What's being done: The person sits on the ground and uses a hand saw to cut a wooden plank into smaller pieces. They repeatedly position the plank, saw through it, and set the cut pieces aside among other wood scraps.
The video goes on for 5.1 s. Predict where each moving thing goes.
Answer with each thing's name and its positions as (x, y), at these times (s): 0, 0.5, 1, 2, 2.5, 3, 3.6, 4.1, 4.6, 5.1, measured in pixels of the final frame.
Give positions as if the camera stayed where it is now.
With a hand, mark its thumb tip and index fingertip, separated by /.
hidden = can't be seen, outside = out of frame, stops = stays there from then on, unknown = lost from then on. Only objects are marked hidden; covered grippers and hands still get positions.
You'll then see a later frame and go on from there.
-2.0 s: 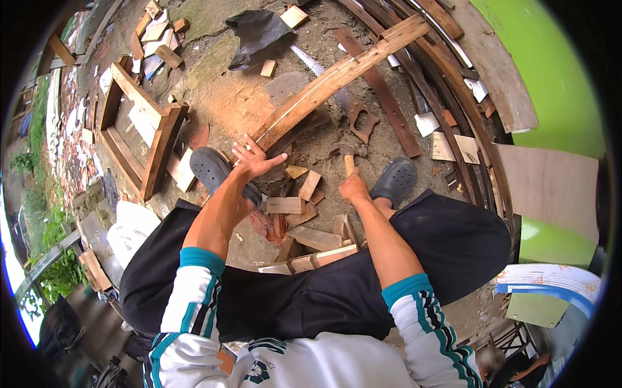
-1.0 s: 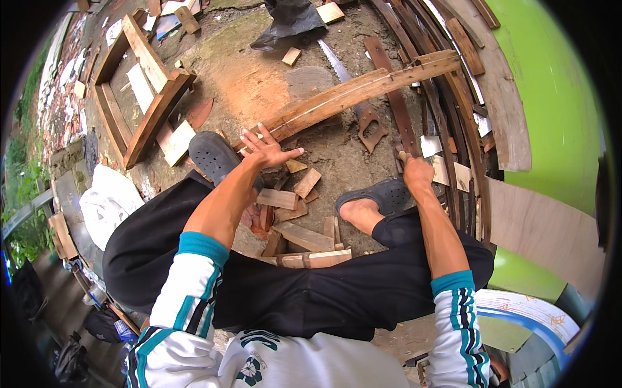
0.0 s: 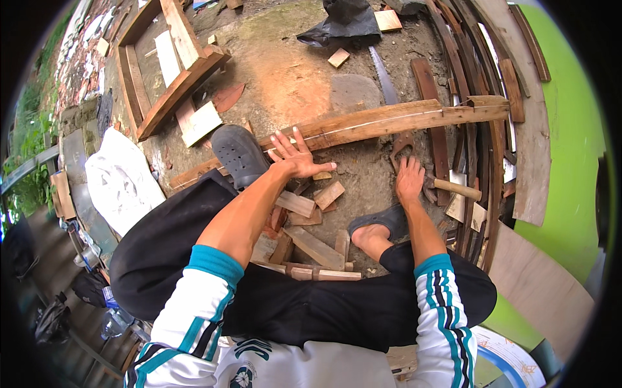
hand saw with wooden handle: (392, 99) (392, 143) (378, 218) (340, 223) (451, 172) (448, 159) (471, 177) (413, 191) (419, 184) (332, 221)
long notched wooden plank: (331, 130) (330, 128) (339, 122) (352, 136) (333, 125) (331, 119) (331, 122) (334, 127) (315, 127) (309, 133)
right hand: (403, 170)/(405, 159) (384, 203)/(386, 185) (337, 240)/(363, 229) (372, 268)/(379, 240) (457, 228)/(440, 221) (449, 223)/(431, 213) (472, 232)/(452, 223) (424, 237)/(415, 232) (420, 232)/(414, 228) (356, 257)/(361, 254)

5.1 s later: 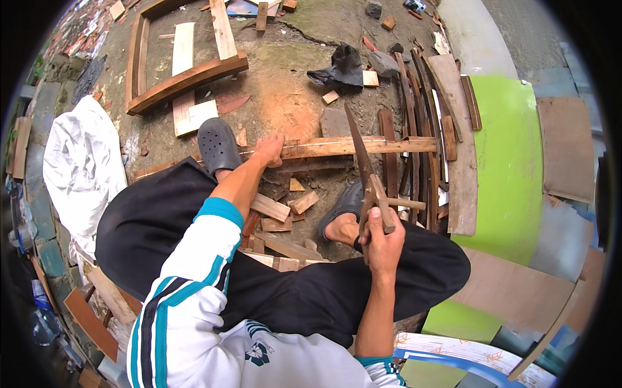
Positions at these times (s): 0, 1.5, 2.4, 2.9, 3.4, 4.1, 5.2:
hand saw with wooden handle: (366, 173) (347, 175) (328, 168) (319, 173) (313, 185) (310, 170) (306, 145)
left hand: (276, 160)/(279, 142) (288, 134)/(281, 136) (297, 139)/(291, 140) (301, 141)/(293, 142) (299, 142)/(286, 142) (299, 142)/(284, 141) (293, 167)/(286, 139)
right hand: (373, 206)/(368, 214) (353, 212)/(358, 200) (340, 206)/(344, 197) (325, 214)/(332, 200) (316, 231)/(325, 212) (308, 208)/(316, 189) (307, 169)/(315, 155)

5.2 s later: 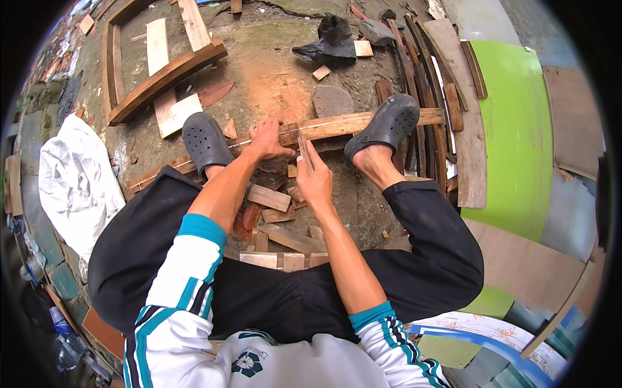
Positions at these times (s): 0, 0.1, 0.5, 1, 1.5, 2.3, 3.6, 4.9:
hand saw with wooden handle: (298, 131) (298, 128) (299, 146) (301, 146) (304, 156) (304, 139) (307, 169) (302, 151)
right hand: (303, 158)/(310, 141) (303, 158)/(308, 144) (308, 178)/(312, 162) (309, 181)/(314, 166) (310, 192)/(315, 177) (313, 177)/(317, 164) (315, 219)/(318, 201) (312, 188)/(316, 173)

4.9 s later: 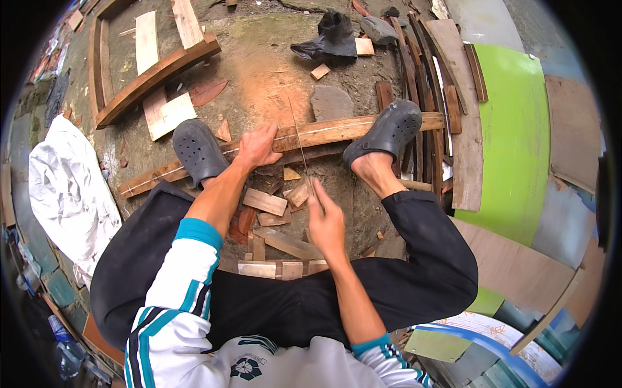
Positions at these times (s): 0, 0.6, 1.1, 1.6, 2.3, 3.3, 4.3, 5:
hand saw with wooden handle: (304, 160) (313, 189) (311, 186) (307, 175) (303, 138) (304, 140) (302, 162) (310, 166)
left hand: (280, 154)/(274, 132) (280, 154)/(274, 133) (280, 153)/(273, 132) (281, 151)/(275, 131) (280, 151)/(274, 129) (280, 149)/(273, 127) (280, 145)/(270, 123) (288, 150)/(270, 119)
right hand: (314, 200)/(318, 183) (319, 231)/(324, 211) (318, 230)/(322, 211) (316, 216)/(319, 198) (309, 174)/(313, 158) (307, 174)/(312, 158) (306, 218)/(309, 200) (311, 212)/(322, 186)

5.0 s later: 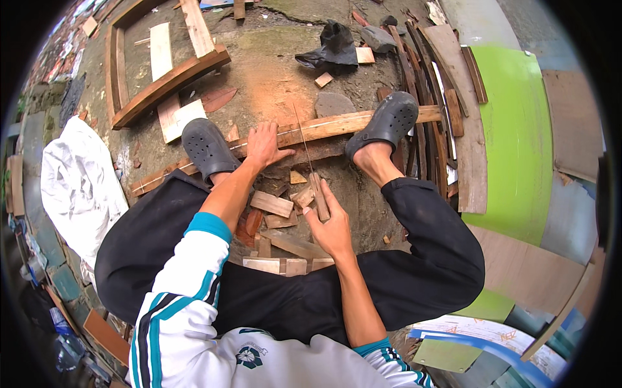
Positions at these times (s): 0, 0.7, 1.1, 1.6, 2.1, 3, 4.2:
hand saw with wooden handle: (310, 162) (306, 138) (316, 179) (313, 178) (311, 180) (303, 149) (314, 164)
left hand: (292, 153)/(275, 124) (287, 152)/(277, 127) (283, 150)/(274, 130) (281, 152)/(272, 130) (282, 152)/(275, 128) (281, 158)/(274, 134) (297, 148)/(274, 138)
right hand: (312, 205)/(323, 181) (309, 165)/(316, 150) (323, 218)/(330, 195) (317, 212)/(324, 191) (316, 215)/(324, 191) (306, 179)/(315, 159) (323, 218)/(333, 193)

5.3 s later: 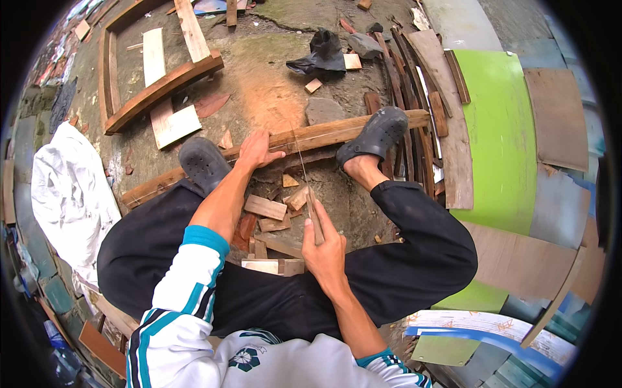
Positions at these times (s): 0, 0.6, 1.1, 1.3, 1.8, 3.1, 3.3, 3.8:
hand saw with wooden handle: (306, 180) (301, 154) (306, 169) (303, 174) (308, 177) (311, 184) (310, 153) (306, 177)
right hand: (307, 214)/(315, 192) (307, 188)/(313, 170) (314, 206)/(320, 185) (310, 211)/(317, 188) (316, 206)/(320, 185) (318, 198)/(320, 180) (315, 174)/(317, 161) (313, 198)/(315, 181)

